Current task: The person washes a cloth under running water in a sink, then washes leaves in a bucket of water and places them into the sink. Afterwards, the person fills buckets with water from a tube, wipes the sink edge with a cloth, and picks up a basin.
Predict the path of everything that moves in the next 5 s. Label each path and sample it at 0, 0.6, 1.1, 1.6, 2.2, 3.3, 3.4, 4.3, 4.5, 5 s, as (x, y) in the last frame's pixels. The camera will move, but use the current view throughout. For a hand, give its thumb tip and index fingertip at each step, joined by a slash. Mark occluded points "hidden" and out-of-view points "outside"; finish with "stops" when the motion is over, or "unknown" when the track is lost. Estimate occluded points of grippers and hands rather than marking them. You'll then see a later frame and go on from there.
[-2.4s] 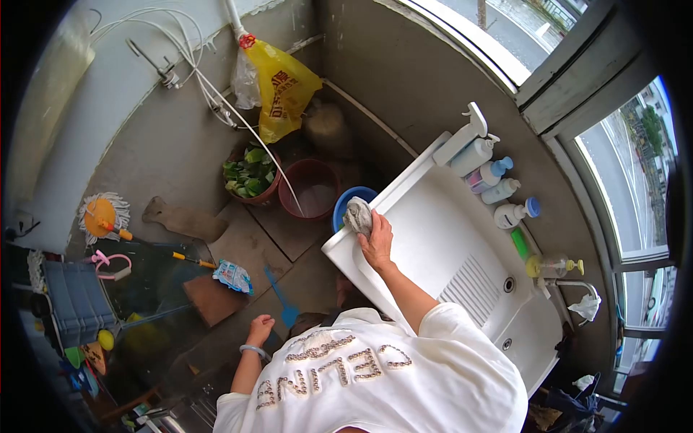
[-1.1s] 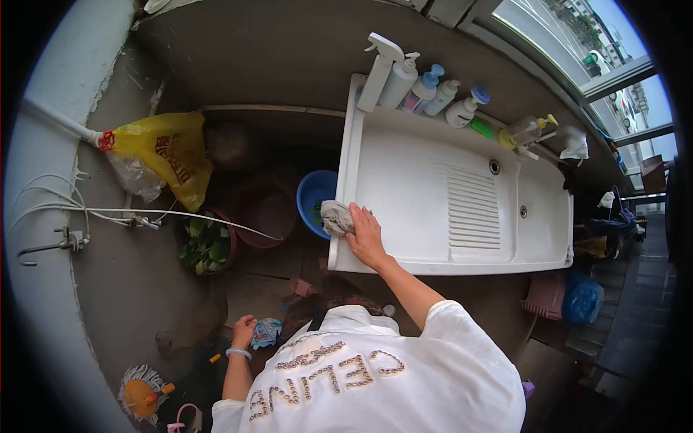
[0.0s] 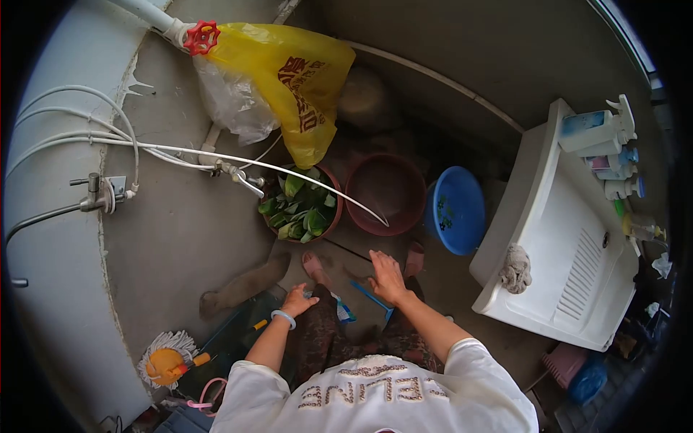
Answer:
left hand: (318, 300)/(304, 284) (305, 237)/(272, 226) (296, 221)/(270, 209) (279, 206)/(265, 195) (308, 183)/(299, 170) (304, 200)/(288, 187) (305, 197)/(288, 188) (298, 196)/(301, 203) (295, 199)/(299, 204) (293, 204)/(295, 205)
right hand: (372, 278)/(373, 250) (323, 216)/(323, 194) (308, 193)/(313, 169) (283, 206)/(275, 195) (307, 205)/(324, 193) (302, 216)/(313, 206) (310, 203)/(318, 200) (301, 207)/(310, 218) (299, 202)/(309, 215) (301, 201)/(298, 210)

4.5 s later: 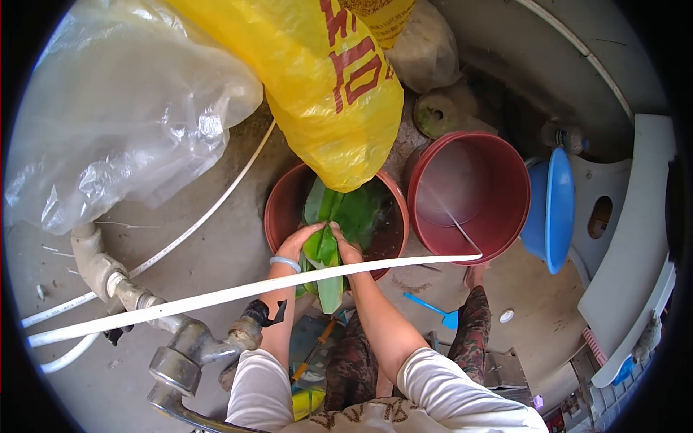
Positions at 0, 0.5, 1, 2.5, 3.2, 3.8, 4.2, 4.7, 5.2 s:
bunch of long green leaves: (332, 231) (334, 233) (331, 245) (366, 421) outside hidden hidden hidden (661, 281)
left hand: (324, 223)/(330, 228) (321, 231)/(324, 228) (315, 252)/(319, 245) outside outside unknown
right hand: (330, 226)/(347, 236) (335, 228)/(330, 236) (335, 250)/(342, 246) outside/(397, 386) outside unknown

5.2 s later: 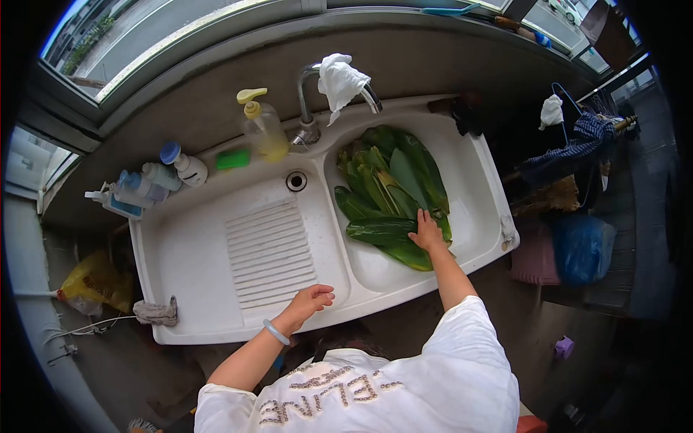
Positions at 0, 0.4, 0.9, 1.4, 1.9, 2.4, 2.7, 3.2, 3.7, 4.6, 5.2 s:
left hand: (332, 297)/(333, 291) (268, 338)/(271, 330) (240, 383)/(239, 380) (237, 398)/(240, 397) (216, 388)/(217, 387) (208, 390)/(210, 388) (193, 382)/(194, 380) (162, 368)/(162, 367) (168, 356)/(170, 353) (190, 351)/(192, 346) (166, 355)/(167, 351)
right hand: (411, 235)/(422, 209) (404, 237)/(410, 221) (255, 311)/(244, 303) (211, 343)/(203, 337) (217, 349)/(207, 342) (190, 332)/(181, 327) (186, 332)/(178, 325) (190, 356)/(186, 347) (229, 370)/(229, 362) (266, 407)/(271, 402) (248, 394)/(253, 390)

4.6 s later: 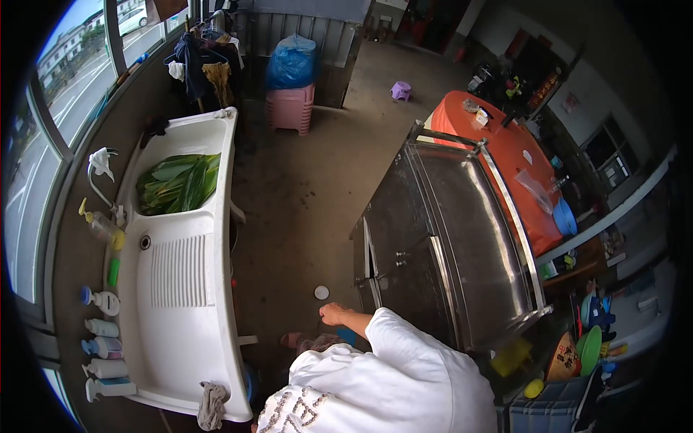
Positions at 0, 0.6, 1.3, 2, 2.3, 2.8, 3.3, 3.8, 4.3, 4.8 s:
left hand: (257, 387)/(255, 386) (283, 431)/(281, 431) outside outside outside outside outside outside outside outside
right hand: (326, 319)/(323, 316) (318, 342)/(315, 337) (281, 331)/(279, 325) (286, 343)/(285, 342) (301, 360)/(300, 357) (305, 426)/(303, 422) outside outside outside outside/(198, 431)

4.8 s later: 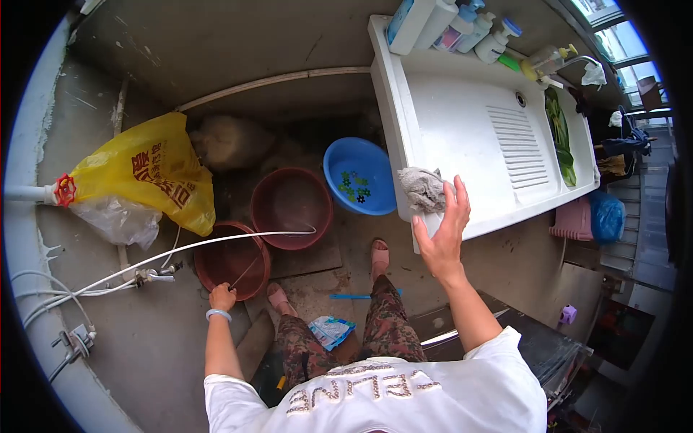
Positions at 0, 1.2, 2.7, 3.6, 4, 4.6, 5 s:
orange-brown bucket with wire handle: (232, 261) (230, 264) (323, 287) (333, 279) (332, 279) stops
left hand: (234, 290)/(228, 286) (233, 288)/(227, 282) (334, 320)/(326, 315) (355, 307)/(347, 304) (361, 307)/(351, 304) (281, 239)/(273, 241) (275, 242)/(274, 239)
right hand: (419, 222)/(442, 187) (408, 202)/(439, 168) (414, 209)/(448, 170) (412, 205)/(445, 169) (411, 203)/(442, 168) (406, 202)/(431, 164) (407, 205)/(418, 169)

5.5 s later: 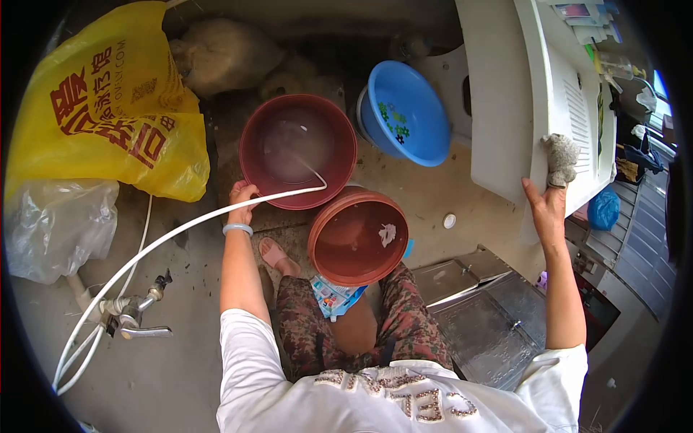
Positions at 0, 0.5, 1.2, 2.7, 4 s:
dark red bucket: (298, 152) (263, 174) (250, 197) stops
blue basin with flower print: (407, 114) (407, 114) (407, 114) (427, 117) (410, 231)
left hand: (256, 187)/(252, 182) (224, 211)/(223, 203) (219, 248)/(217, 252) (275, 337)/(271, 331) (287, 298)/(283, 292)
right hand: (527, 181)/(551, 147) (527, 181)/(551, 146) (529, 183)/(560, 153) (432, 156)/(429, 154) (426, 281)/(422, 269)

